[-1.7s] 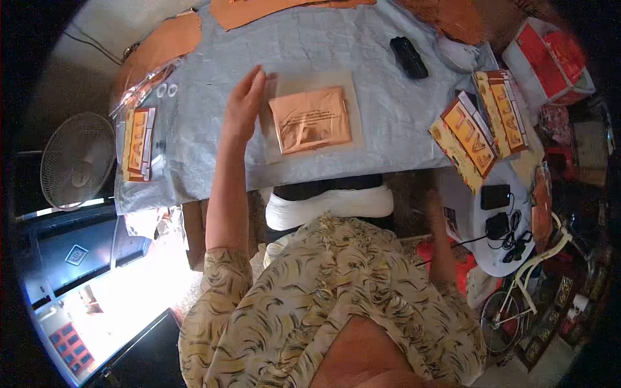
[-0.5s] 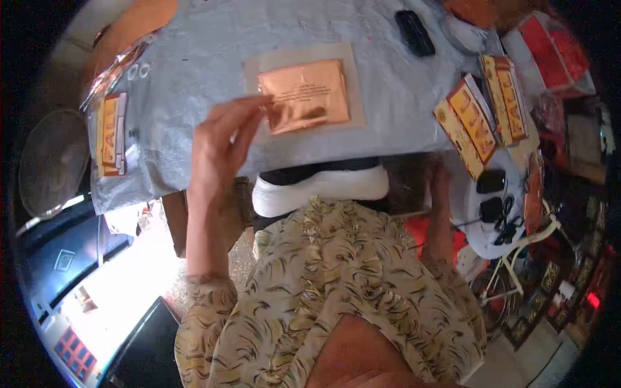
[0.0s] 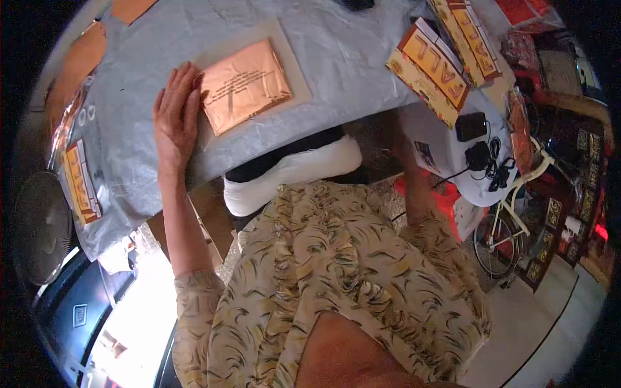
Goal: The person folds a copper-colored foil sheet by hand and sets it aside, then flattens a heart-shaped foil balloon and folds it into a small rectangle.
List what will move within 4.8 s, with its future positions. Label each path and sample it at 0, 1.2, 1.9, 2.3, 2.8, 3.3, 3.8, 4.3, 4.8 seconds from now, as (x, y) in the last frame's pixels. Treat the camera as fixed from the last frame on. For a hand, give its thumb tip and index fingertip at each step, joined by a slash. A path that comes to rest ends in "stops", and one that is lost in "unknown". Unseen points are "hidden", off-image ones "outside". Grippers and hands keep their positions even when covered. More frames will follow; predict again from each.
left hand: (195, 93)/(195, 71) (213, 119)/(190, 79) (229, 153)/(187, 81) unknown
right hand: (397, 141)/(390, 138) (259, 82)/(252, 36) (253, 54)/(250, 42) (254, 52)/(255, 44) (254, 53)/(252, 34) (215, 74)/(202, 69) (213, 78)/(197, 79) (231, 90)/(210, 67) (273, 66)/(259, 38)

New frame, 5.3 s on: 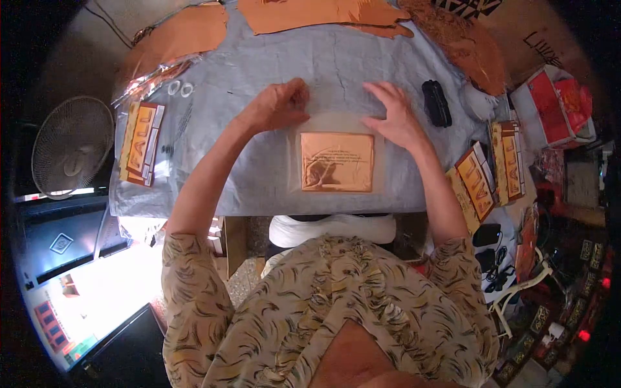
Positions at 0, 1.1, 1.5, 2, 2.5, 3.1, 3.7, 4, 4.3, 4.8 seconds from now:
folded copper foil in clear plastic bag: (337, 160) (339, 164) (341, 165) (343, 168) (263, 260) (207, 249) hidden hidden hidden hidden
white bundle of string: (332, 228) (332, 228) (332, 228) (332, 228) (332, 228) (332, 228) (324, 230) (325, 231) (326, 236) (417, 225)
left hand: (304, 116)/(306, 99) (298, 148)/(312, 125) (292, 146)/(306, 125) (355, 131)/(338, 118) (215, 273)/(215, 258) (201, 266)/(202, 265) (270, 239)/(260, 219) (266, 242)/(264, 225) (273, 259)/(278, 242) (454, 72)/(451, 70)
right hand: (369, 117)/(368, 85) (329, 144)/(334, 113) (367, 139)/(381, 112) (377, 130)/(384, 112) (268, 200)/(260, 190) (296, 231)/(289, 224) (343, 252)/(333, 233) (359, 256)/(351, 235) (371, 252)/(364, 232) (479, 157)/(479, 146)

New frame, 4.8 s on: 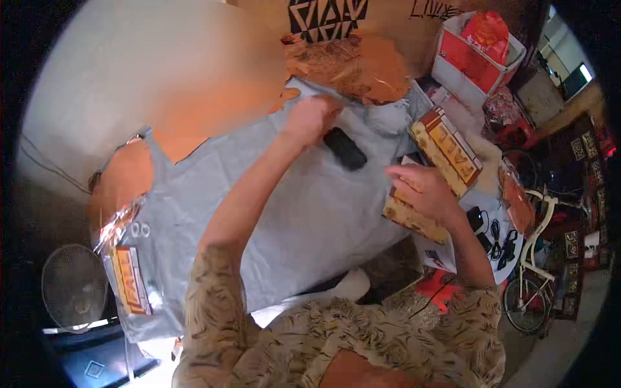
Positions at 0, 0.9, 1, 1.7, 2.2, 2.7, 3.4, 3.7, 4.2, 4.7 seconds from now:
copper foil letter A balloon: (354, 70) (367, 74) (365, 74) (359, 61) (365, 43) (234, 11) (216, 252) (224, 253) (235, 225) (225, 224)
left hand: (337, 112)/(335, 111) (351, 71)/(350, 71) (347, 71)/(346, 69) (355, 47)/(353, 49) (359, 41)/(353, 45) unknown
right hand: (394, 184)/(390, 172) (403, 87)/(402, 73) (400, 83)/(400, 67) (379, 88)/(379, 86) (363, 61)/(367, 57) (348, 87)/(349, 64) (241, 246)/(219, 238) (250, 242)/(230, 223) (239, 258)/(216, 240) (211, 239)/(189, 219)

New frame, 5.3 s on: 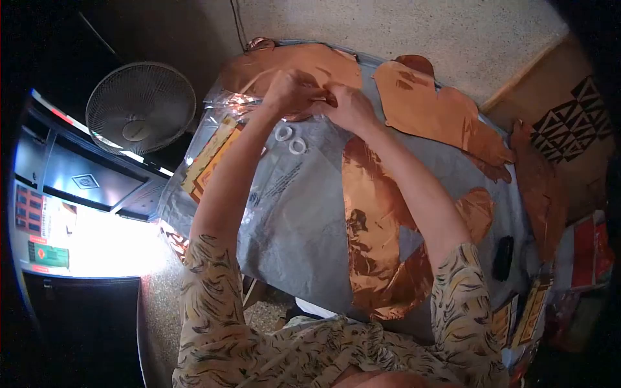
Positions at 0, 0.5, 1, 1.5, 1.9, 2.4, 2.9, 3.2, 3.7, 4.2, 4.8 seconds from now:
copper foil letter F balloon: (293, 73) (294, 75) (298, 88) (293, 76) (296, 75) (300, 68) (296, 67) (294, 64) (291, 63) (301, 63) (467, 160)
left hand: (321, 95)/(316, 92) (320, 93)/(318, 79) (310, 107)/(316, 98) (314, 90)/(311, 83) (318, 98)/(319, 94) (333, 90)/(319, 77) (329, 92)/(323, 77) (326, 97)/(322, 69) (333, 105)/(334, 76) (320, 81)/(305, 55) (322, 72)/(298, 57)
right hand: (317, 102)/(325, 90) (335, 90)/(342, 90) (343, 87)/(348, 85) (331, 102)/(339, 94) (338, 110)/(334, 104) (338, 84)/(342, 77) (332, 92)/(339, 90) (322, 96)/(337, 88) (345, 77)/(350, 77) (356, 54)/(363, 61) (531, 226)/(536, 206)

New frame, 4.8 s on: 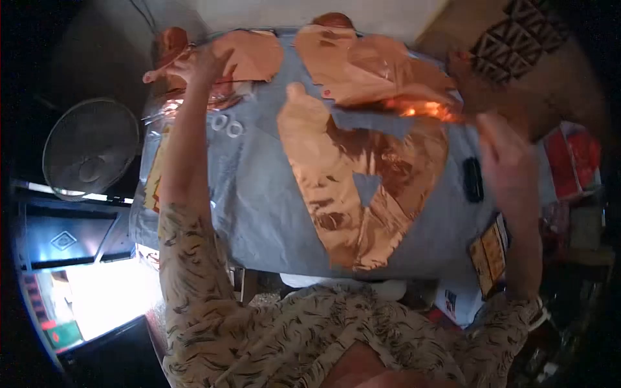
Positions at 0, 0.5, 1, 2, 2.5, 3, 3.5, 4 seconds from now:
copper foil letter F balloon: (393, 87) (382, 200) (362, 189) (381, 193) (388, 201) (374, 202) stops
left hand: (241, 55)/(217, 49) (324, 174)/(316, 144) (325, 193)/(306, 164) (400, 129)/(396, 103) (334, 200)/(326, 172) (333, 199)/(322, 172) (332, 198)/(320, 171) (346, 211)/(347, 188)
right hand: (485, 134)/(483, 113) (398, 242)/(396, 210) (373, 211)/(377, 182) (370, 208)/(381, 179) (384, 210)/(398, 184) (380, 206)/(394, 179) (376, 211)/(387, 184) (377, 211)/(385, 185)

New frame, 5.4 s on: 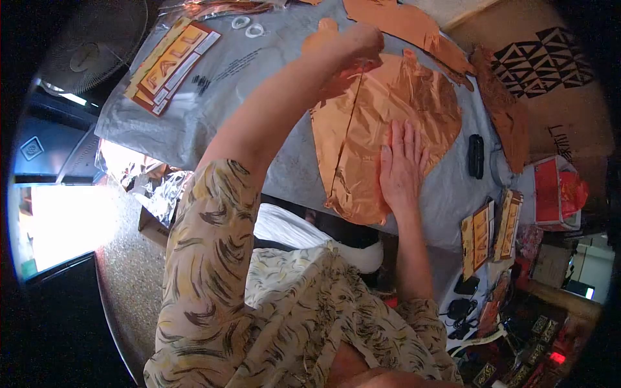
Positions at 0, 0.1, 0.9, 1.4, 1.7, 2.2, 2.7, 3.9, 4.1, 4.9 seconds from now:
copper foil letter F balloon: (384, 131) (384, 131) (385, 129) (385, 129) (384, 130) (385, 133) (382, 135) (385, 135) (389, 134) (421, 127)
left hand: (372, 62)/(371, 53) (370, 65)/(365, 57) (383, 57)/(379, 42) (380, 55)/(379, 43) (379, 53)/(380, 41) (359, 100)/(362, 91) (356, 103)/(357, 91) (358, 105)/(361, 91) (359, 103)/(362, 89) (415, 44)/(412, 45)

